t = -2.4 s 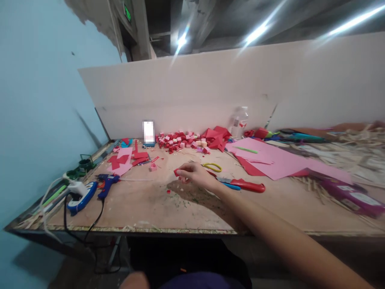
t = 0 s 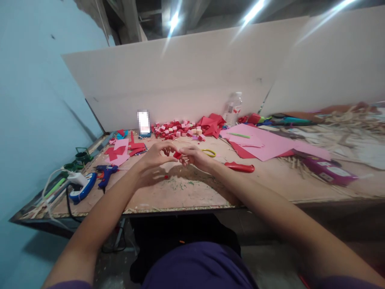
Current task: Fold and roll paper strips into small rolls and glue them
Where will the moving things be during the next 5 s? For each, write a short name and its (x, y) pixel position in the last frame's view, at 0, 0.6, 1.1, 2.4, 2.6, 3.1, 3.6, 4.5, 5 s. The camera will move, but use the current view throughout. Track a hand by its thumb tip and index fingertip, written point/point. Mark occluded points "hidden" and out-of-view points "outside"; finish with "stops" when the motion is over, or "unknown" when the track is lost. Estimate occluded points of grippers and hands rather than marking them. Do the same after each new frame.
pink paper strip: (120, 161) (120, 161) (120, 161) (120, 161) (120, 161) (126, 155) (127, 138) (172, 139) (175, 151)
left hand: (177, 158)/(177, 154) (177, 160)/(177, 158) (178, 161)/(181, 159) (155, 137)/(153, 139) unknown
right hand: (179, 151)/(179, 157) (177, 158)/(180, 165) (178, 159)/(180, 165) (181, 152)/(176, 152) (184, 146)/(180, 146) (196, 144)/(196, 145) (192, 133)/(198, 135) (176, 139)/(181, 144) (176, 148)/(180, 153)

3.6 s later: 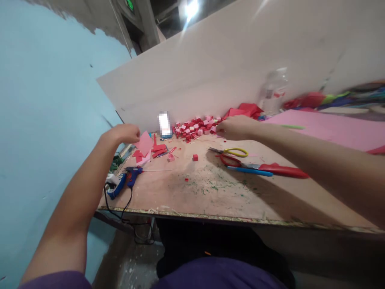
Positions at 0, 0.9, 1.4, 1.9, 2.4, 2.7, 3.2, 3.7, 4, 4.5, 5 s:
pink paper strip: (144, 144) (189, 141) (194, 154) (189, 147) (189, 154) (198, 208) (199, 218) (203, 220) (204, 221) (203, 221) (208, 225)
left hand: (135, 143)/(133, 141) (189, 150)/(183, 133) (197, 165)/(193, 143) (192, 153)/(190, 142) (195, 155)/(196, 146) (201, 192)/(205, 189) (201, 201)/(205, 205) (203, 201)/(209, 213) (205, 203)/(211, 209) stops
right hand: (214, 132)/(221, 134) (195, 141)/(201, 145) (196, 150)/(200, 155) (193, 147)/(194, 153) (189, 149)/(194, 154) (198, 198)/(199, 198) (203, 203)/(211, 215) (203, 201)/(213, 214) (203, 202)/(213, 214) (205, 201)/(211, 211) (207, 200)/(210, 210)

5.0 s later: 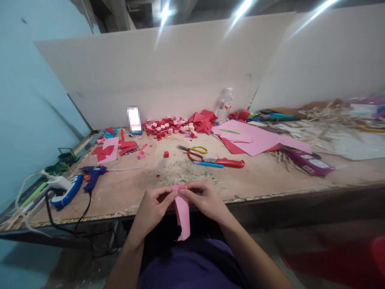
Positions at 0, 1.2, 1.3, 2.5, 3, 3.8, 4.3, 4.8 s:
pink paper strip: (182, 211) (184, 203) (184, 203) (185, 212) (186, 213) (181, 210) (174, 199) (167, 191)
left hand: (179, 193)/(180, 199) (182, 195)/(179, 207) (181, 196)/(179, 207) (180, 192)/(178, 204) (180, 192)/(180, 200) (175, 189)/(175, 199) (166, 183)/(166, 194) (159, 176)/(159, 188)
right hand: (179, 189)/(181, 198) (182, 184)/(188, 196) (182, 184)/(187, 195) (180, 188)/(182, 199) (179, 188)/(178, 196) (177, 191)/(181, 201) (174, 195)/(184, 206) (174, 200)/(179, 209)

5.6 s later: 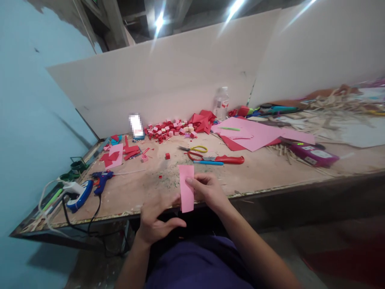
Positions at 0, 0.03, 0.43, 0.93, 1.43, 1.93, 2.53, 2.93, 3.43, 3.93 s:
pink paper strip: (186, 189) (186, 189) (178, 182) (179, 183) (181, 188) (183, 192) (184, 218) (181, 218) (175, 213) (176, 202)
left hand: (180, 210)/(179, 195) (177, 205)/(176, 191) (178, 187)/(178, 199) (177, 186)/(174, 200) (181, 191)/(177, 204) (184, 195)/(180, 209) (174, 203)/(176, 208) (174, 205)/(175, 211) (163, 202)/(166, 209) (157, 192)/(159, 195)
right hand: (185, 179)/(189, 189) (184, 179)/(189, 190) (180, 186)/(182, 193) (177, 190)/(180, 199) (185, 177)/(189, 191) (190, 173)/(190, 183) (179, 204)/(177, 209) (179, 210)/(179, 220) (182, 212)/(182, 222) (196, 197)/(198, 208)

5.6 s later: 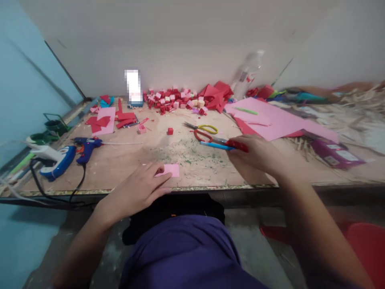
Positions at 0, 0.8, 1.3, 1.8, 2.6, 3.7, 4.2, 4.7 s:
pink paper strip: (167, 171) (165, 174) (165, 175) (165, 175) (165, 174) (165, 174) (165, 173) (174, 171)
red utility knife: (236, 145) (195, 155) hidden hidden (197, 161) (202, 160) (207, 149) (230, 159)
left hand: (168, 187)/(173, 177) (175, 195)/(183, 176) (173, 187)/(182, 178) (173, 187)/(183, 179) (173, 185)/(183, 176) (175, 188)/(183, 175) (180, 193)/(182, 177) (175, 176)/(173, 176)
right hand: (231, 148)/(228, 145) (203, 162)/(192, 163) unknown

